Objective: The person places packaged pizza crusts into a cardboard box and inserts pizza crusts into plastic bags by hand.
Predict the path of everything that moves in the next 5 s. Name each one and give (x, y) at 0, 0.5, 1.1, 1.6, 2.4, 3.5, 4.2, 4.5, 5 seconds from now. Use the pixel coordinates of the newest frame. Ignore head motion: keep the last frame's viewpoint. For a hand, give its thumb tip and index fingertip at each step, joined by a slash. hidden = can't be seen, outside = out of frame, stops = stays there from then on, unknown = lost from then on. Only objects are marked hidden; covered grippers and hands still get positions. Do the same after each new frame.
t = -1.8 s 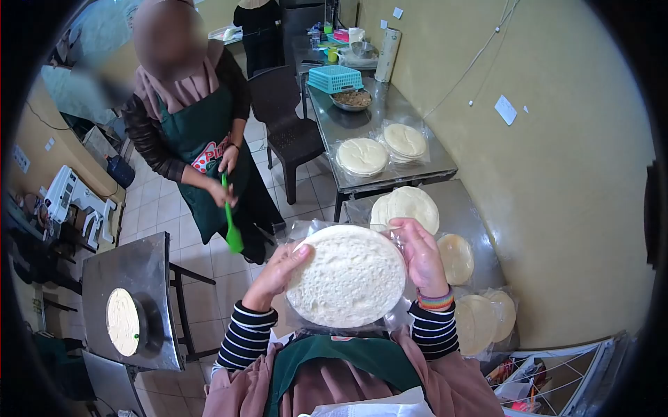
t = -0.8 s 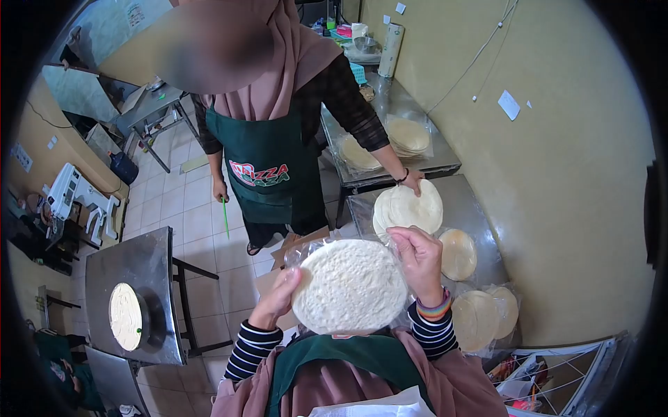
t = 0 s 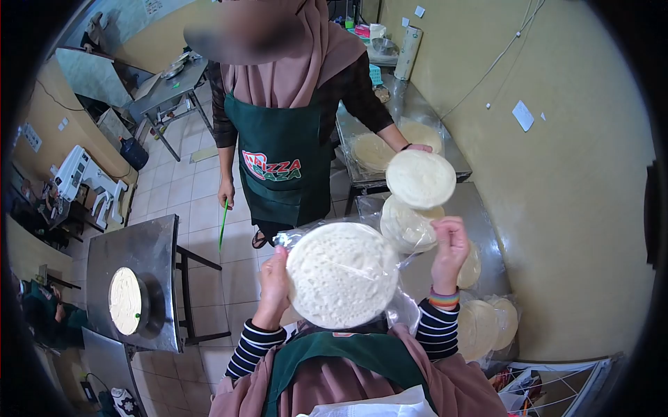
round pizza crust: (342, 274) (319, 270) (322, 275) (341, 265) (439, 193) (423, 213) stops
round pizza crust with browned spot: (469, 264) (469, 264) (469, 264) (469, 264) (469, 264) (469, 264) (467, 257) (479, 252) (271, 305)
clear plastic bags: (350, 271) (317, 267) (323, 269) (348, 259) (343, 256) (255, 260) (287, 282) (266, 272) (265, 305)
left hand: (279, 248)/(302, 253) (265, 258)/(282, 261) (273, 248)/(290, 255) (300, 235)/(317, 247) (288, 239)/(298, 240) (225, 250)/(227, 245) (244, 284)/(250, 275) (278, 282)/(280, 267) (254, 310)/(255, 295)
right hand: (434, 227)/(433, 228) (389, 242)/(386, 242) (382, 259)/(375, 250) (403, 265)/(395, 263) (444, 220)/(448, 211) (410, 287)/(410, 287) (467, 267)/(465, 273) (493, 237)/(488, 242) (297, 268)/(289, 257)

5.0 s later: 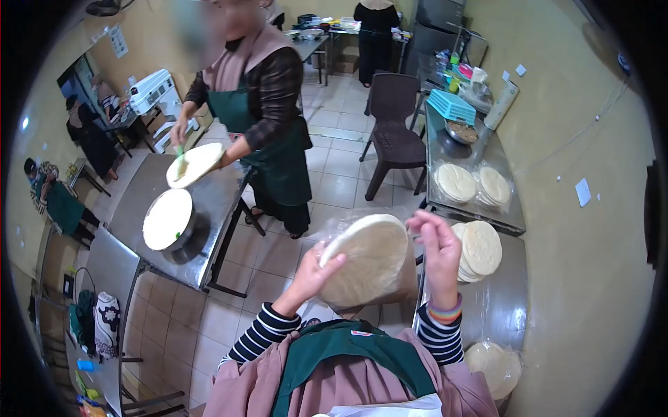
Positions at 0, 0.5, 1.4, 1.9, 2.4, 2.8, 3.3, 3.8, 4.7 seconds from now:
round pizza crust with browned spot: (365, 261) (308, 260) (318, 272) (317, 276) (301, 269) (298, 276) (306, 281) (321, 279) (333, 275)
clear plastic bags: (355, 261) (304, 259) (320, 273) (319, 277) (304, 275) (302, 280) (307, 283) (318, 282) (345, 279)
left hand: (345, 260)/(346, 249) (269, 255)/(281, 246) (273, 254)/(293, 251) (272, 256)/(294, 255) (262, 263)/(282, 260) (259, 267)/(278, 265) (262, 269)/(282, 268) (289, 281)/(303, 270) (285, 251)/(309, 253)
right hand: (420, 227)/(414, 217) (360, 204)/(361, 190) (382, 240)/(381, 233) (381, 241)/(380, 240) (362, 255)/(381, 241) (363, 253)/(369, 247) (390, 257)/(388, 253) (378, 260)/(386, 258) (431, 263)/(432, 260)

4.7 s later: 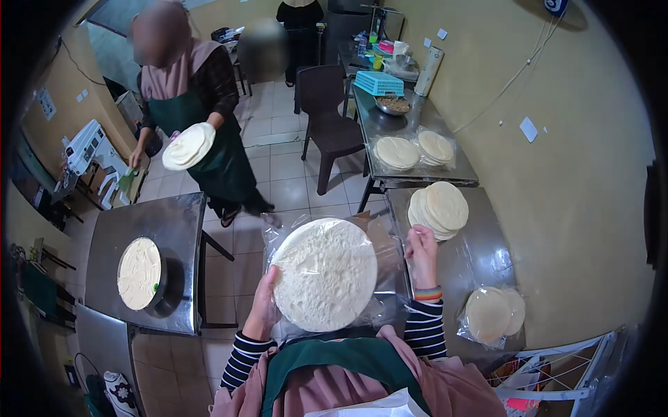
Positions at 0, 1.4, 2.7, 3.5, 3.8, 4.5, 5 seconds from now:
round pizza crust with browned spot: (325, 274) (485, 222) (483, 237) stops
round pizza crust: (487, 314) (487, 314) (504, 320) (440, 293) (420, 295) (404, 322) (406, 315)
clear plastic bags: (336, 274) (399, 243) (396, 275) (422, 331) (412, 335) (420, 337) (413, 330)
left hand: (271, 266)/(293, 261) (384, 234)/(377, 224) (376, 253)/(391, 250) (428, 289)/(435, 292) (404, 295)/(404, 301) (429, 301)/(424, 302) (413, 300)/(414, 283)
right hand: (409, 233)/(409, 230) (504, 230)/(509, 225) (499, 320)/(512, 323) (469, 338)/(474, 330) (483, 327)/(487, 323) (459, 330)/(463, 326) (470, 351)/(472, 347)

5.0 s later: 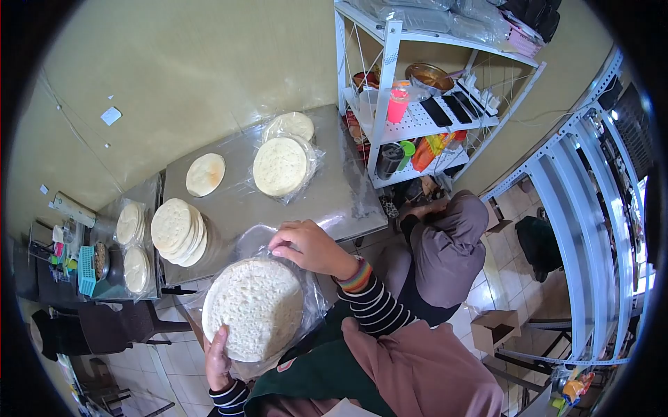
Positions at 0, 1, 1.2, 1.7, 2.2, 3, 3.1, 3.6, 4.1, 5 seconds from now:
round pizza crust: (254, 310) (242, 306) (242, 305) (240, 312) (239, 311) (259, 318) (268, 318) (248, 204) (227, 175) (227, 175)
clear plastic bags: (264, 310) (249, 304) (247, 303) (256, 302) (249, 305) (249, 316) (248, 313) (209, 314) (213, 333) (197, 316)
left hand: (221, 329)/(216, 312) (220, 337)/(216, 323) (220, 337)/(215, 323) (209, 341)/(218, 327) (212, 341)/(214, 326) (207, 343)/(212, 331) (207, 337)/(215, 327) (180, 349)/(184, 340) (196, 349)/(183, 356) (196, 328)/(191, 315)
right hand: (275, 253)/(273, 247) (263, 262)/(281, 228) (267, 258)/(272, 246) (294, 228)/(297, 220) (279, 252)/(274, 253) (272, 302)/(259, 290) (274, 299)/(263, 287) (248, 187)/(245, 182) (284, 195)/(274, 187) (282, 193)/(282, 192)

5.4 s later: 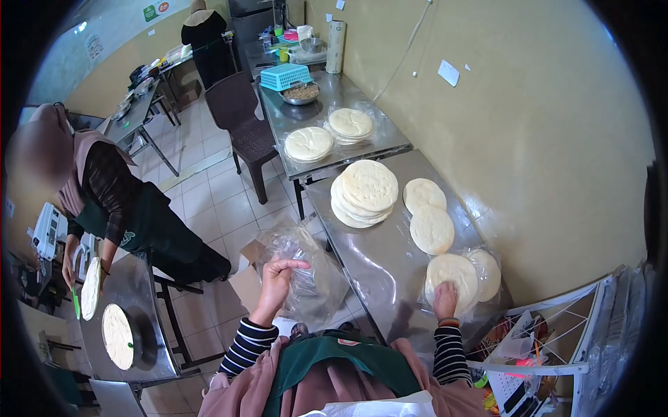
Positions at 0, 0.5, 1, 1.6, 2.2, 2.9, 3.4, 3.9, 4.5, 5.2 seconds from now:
round pizza crust: (452, 281) (380, 288) (354, 285) (342, 286) (338, 268) (271, 286) (219, 304) (264, 299) (409, 221) hidden
clear plastic bags: (303, 273) (342, 290) (330, 282) (327, 283) (292, 269) (224, 306) (199, 312) (228, 310) (280, 271) (246, 289)
left hand: (291, 271)/(306, 266) (343, 263)/(352, 256) (318, 262)/(333, 266) (309, 265)/(322, 269) (299, 285)/(303, 273) (212, 301)/(231, 288) (179, 305)/(201, 294) (198, 297)/(226, 293) (235, 261)/(257, 260) (249, 302)/(244, 281)
right hand: (439, 290)/(440, 288) (438, 267)/(434, 260) (418, 250)/(414, 249) (404, 255)/(407, 252) (377, 249)/(377, 247) (312, 255)/(311, 249) (296, 264)/(291, 267) (290, 290)/(288, 268) (434, 236)/(440, 222) (268, 304)/(260, 272)

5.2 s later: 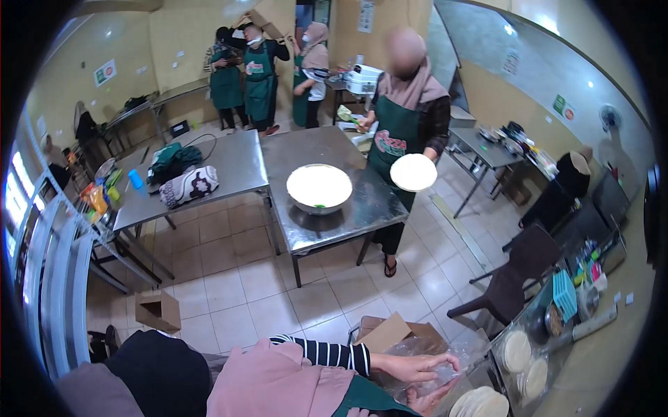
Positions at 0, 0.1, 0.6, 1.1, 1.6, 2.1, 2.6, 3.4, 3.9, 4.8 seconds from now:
pizza crust in clear bag: hidden hidden hidden hidden hidden hidden (436, 370) (382, 311) (338, 329) (257, 280)
clear plastic bags: (438, 367) (431, 357) (412, 337) (416, 340) (418, 324) (389, 312) (393, 378) (332, 293) (285, 300) (208, 247)
left hand: (438, 378)/(456, 372) (426, 367)/(439, 366) (407, 330)/(418, 340) (413, 331)/(424, 340) (415, 332)/(435, 338) (388, 333)/(403, 335) (403, 391)/(414, 375) (321, 278)/(337, 278) (272, 275)/(285, 295) (203, 238)/(215, 243)
right hand: (418, 382)/(447, 372) (414, 377)/(445, 367) (426, 367)/(452, 361) (430, 365)/(453, 357) (442, 361)/(459, 353) (444, 356)/(458, 347) (414, 401)/(425, 378) (393, 315)/(395, 309) (341, 302)/(343, 299) (249, 231)/(250, 230)

